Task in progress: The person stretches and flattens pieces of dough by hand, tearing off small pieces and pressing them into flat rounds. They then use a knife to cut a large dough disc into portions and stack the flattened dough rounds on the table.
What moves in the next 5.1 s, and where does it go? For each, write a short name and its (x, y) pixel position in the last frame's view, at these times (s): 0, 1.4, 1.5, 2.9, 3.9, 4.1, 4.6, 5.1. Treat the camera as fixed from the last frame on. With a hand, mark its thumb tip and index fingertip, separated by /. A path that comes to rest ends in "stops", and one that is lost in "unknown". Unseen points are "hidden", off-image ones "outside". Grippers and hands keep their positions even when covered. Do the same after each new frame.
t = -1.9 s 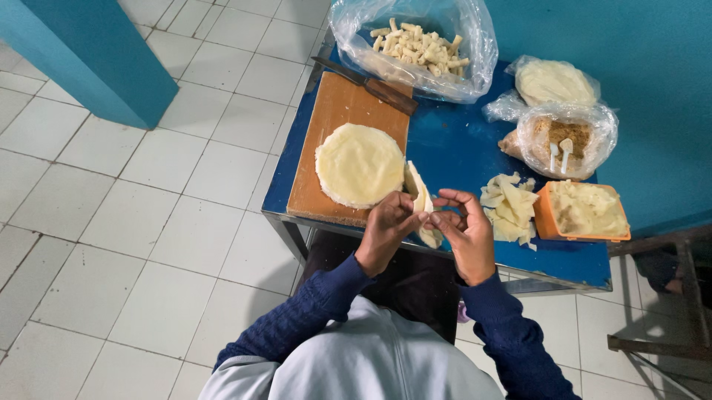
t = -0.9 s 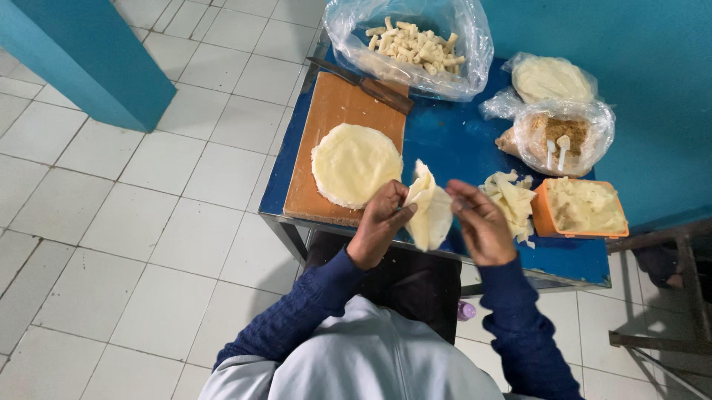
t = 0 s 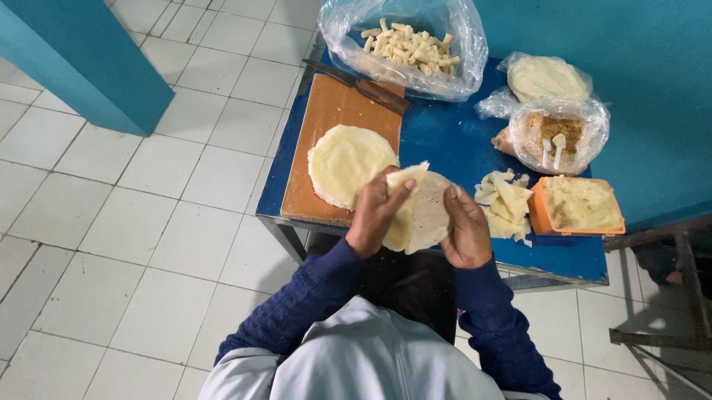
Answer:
thin pale dough sheets: (409, 208) (253, 178) (270, 173) (381, 180) (385, 190) (385, 188) (387, 184) (396, 172)
thin round dough sheet: (434, 209) (352, 164) (345, 161) stops
left hand: (416, 184)/(415, 181) (218, 176)/(223, 159) (234, 169)/(243, 152) (367, 171)/(372, 165) (370, 186)/(369, 168) (384, 180)/(373, 165) (379, 167)/(381, 156) (374, 171)/(375, 153)
right hand: (449, 191)/(437, 187) (367, 199)/(345, 177) (367, 202)/(351, 174) (398, 155)/(397, 159) (391, 168)/(392, 163) (397, 169)/(399, 168) (406, 164)/(398, 153) (432, 148)/(422, 149)

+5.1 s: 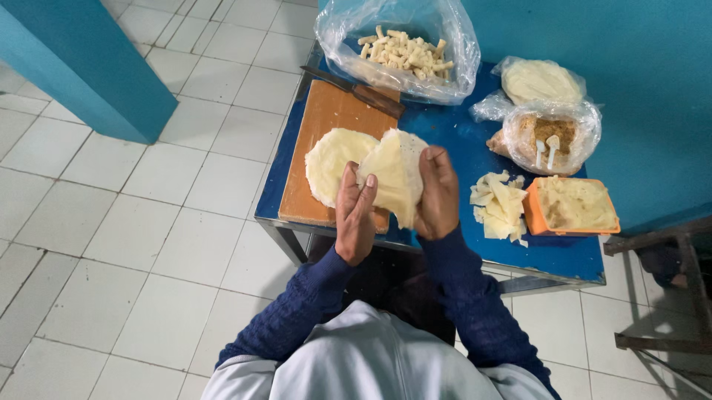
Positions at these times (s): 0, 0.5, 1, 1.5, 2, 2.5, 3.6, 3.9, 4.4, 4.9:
thin pale dough sheets: (393, 176) (398, 180) (406, 187) (407, 167) (403, 175) (380, 174) (289, 164) (246, 155) (267, 146) (389, 149)
thin round dough sheet: hidden hidden hidden hidden hidden (414, 190) (428, 191) (395, 114) (351, 168) (344, 167)
left hand: (371, 175)/(372, 157) (377, 194)/(379, 168) (395, 174)/(385, 164) (392, 162)/(396, 155) (399, 174)/(399, 159) (359, 152)/(356, 137) (249, 137)/(238, 123) (211, 137)/(215, 132) (240, 142)/(249, 128) (380, 150)/(391, 152)
right hand: (428, 151)/(418, 153) (426, 150)/(427, 157) (437, 159)/(439, 166) (454, 159)/(447, 155) (419, 171)/(413, 153) (434, 170)/(419, 160) (459, 178)/(442, 170) (399, 142)/(390, 131) (360, 206)/(344, 179) (400, 173)/(409, 160)

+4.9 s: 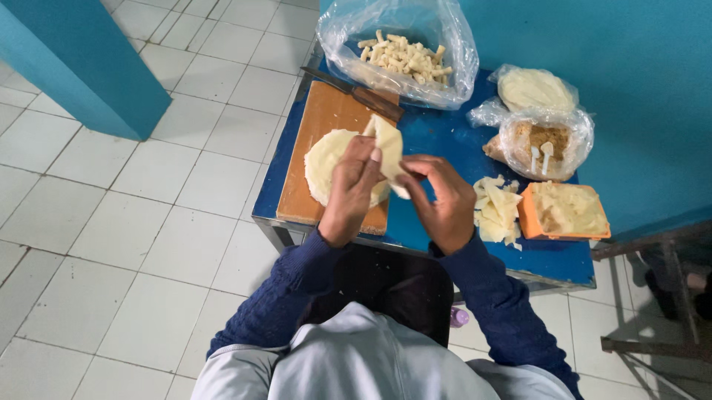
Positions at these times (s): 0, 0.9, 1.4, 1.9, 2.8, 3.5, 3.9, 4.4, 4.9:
thin pale dough sheets: (388, 151) (427, 200) (422, 206) (413, 196) (375, 186) (230, 155) (252, 153) (423, 170) (422, 207)
thin round dough sheet: hidden hidden hidden hidden (432, 201) (368, 124) (348, 169) stops
left hand: (379, 152)/(389, 154) (432, 202)/(430, 185) (421, 187)/(420, 177) (399, 181)/(397, 186) (342, 163)/(346, 166) (189, 153)/(191, 155) (225, 150)/(228, 148) (416, 168)/(418, 168) (431, 201)/(426, 184)
right hand: (398, 175)/(408, 162) (444, 186)/(437, 182) (433, 202)/(433, 176) (451, 197)/(429, 183) (450, 193)/(439, 188) (373, 153)/(364, 141) (356, 209)/(342, 179) (426, 200)/(441, 182) (438, 211)/(437, 204)

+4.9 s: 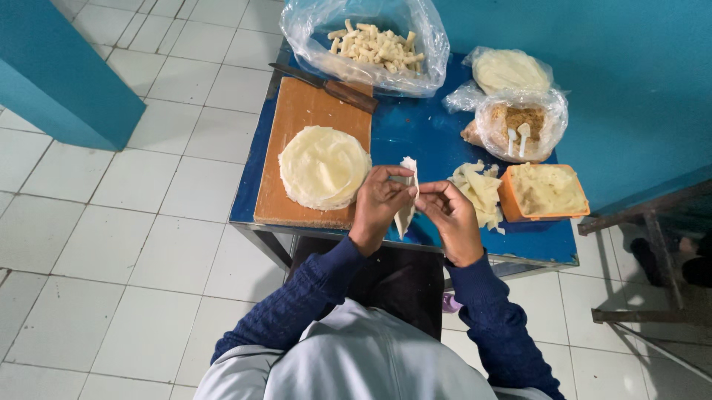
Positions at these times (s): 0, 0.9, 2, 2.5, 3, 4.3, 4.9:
thin pale dough sheets: (406, 198) (411, 201) (414, 195) (418, 197) (415, 189) (379, 195) (230, 172)
thin round dough sheet: hidden hidden hidden hidden hidden (423, 196) (390, 104)
left hand: (414, 191)/(408, 174) (403, 203)/(399, 197) (403, 186)/(398, 189) (425, 189)/(402, 182) (408, 185)/(407, 183) (362, 162)/(353, 147) (201, 142)/(215, 142)
right hand: (422, 201)/(420, 193) (426, 190)/(420, 185) (425, 184)/(428, 181) (428, 185)/(435, 186) (414, 195)/(422, 171) (445, 179)/(434, 170) (401, 122)/(391, 109)

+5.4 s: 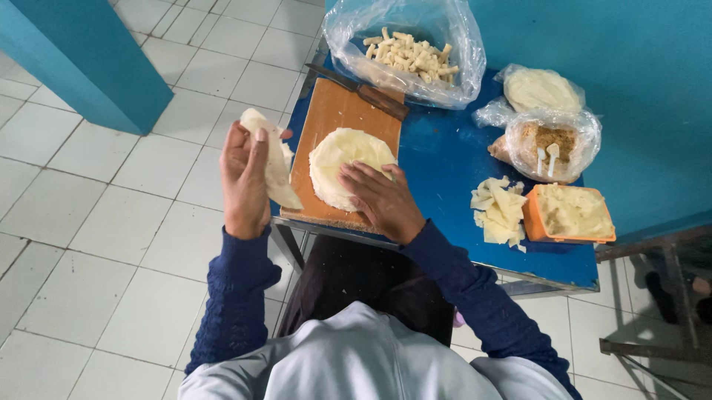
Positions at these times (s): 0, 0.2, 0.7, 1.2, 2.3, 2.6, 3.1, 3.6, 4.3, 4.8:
thin pale dough sheets: (274, 159) (296, 160) (356, 167) stops
wooden-handled knife: (359, 89) (359, 89) (359, 89) (359, 89) (359, 89) (358, 89) (370, 175) (379, 173) stops
left hand: (261, 130)/(267, 125) (291, 127)/(299, 114) (348, 148)/(343, 137) (356, 152)/(347, 118) (348, 167)/(327, 131) (407, 201)/(385, 154) (310, 153)/(302, 121) (331, 173)/(337, 131) (356, 195)/(369, 158) (356, 204)/(376, 161)
right hand: (351, 200)/(338, 174) (352, 208)/(339, 181) (377, 148)/(379, 145) (372, 146)/(374, 129) (403, 116)/(401, 97) (377, 111)/(376, 84) (397, 203)/(391, 175) (401, 199)/(401, 174) (399, 211)/(382, 178) (394, 210)/(377, 176)

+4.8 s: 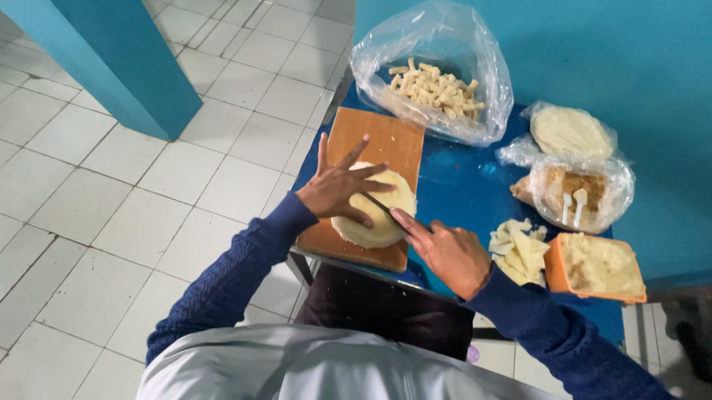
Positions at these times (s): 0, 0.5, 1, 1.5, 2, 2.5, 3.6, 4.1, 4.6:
wooden-handled knife: (394, 214) (388, 211) (390, 212) (403, 223) (393, 220) (394, 224) (402, 237) (414, 247) (473, 265)
left hand: (370, 231)/(393, 189) (372, 232)/(396, 189) (373, 234)/(397, 193) (369, 232)/(396, 189) (366, 230)/(394, 189) (361, 233)/(390, 195) (355, 236)/(387, 196) (358, 231)/(383, 190) (357, 192)/(332, 175)
right hand: (408, 242)/(393, 206) (401, 233)/(382, 201) (409, 243)/(390, 208) (425, 257)/(406, 218) (431, 246)/(395, 216) (435, 252)/(395, 223) (440, 269)/(404, 236) (456, 284)/(423, 248) (498, 307)/(481, 252)

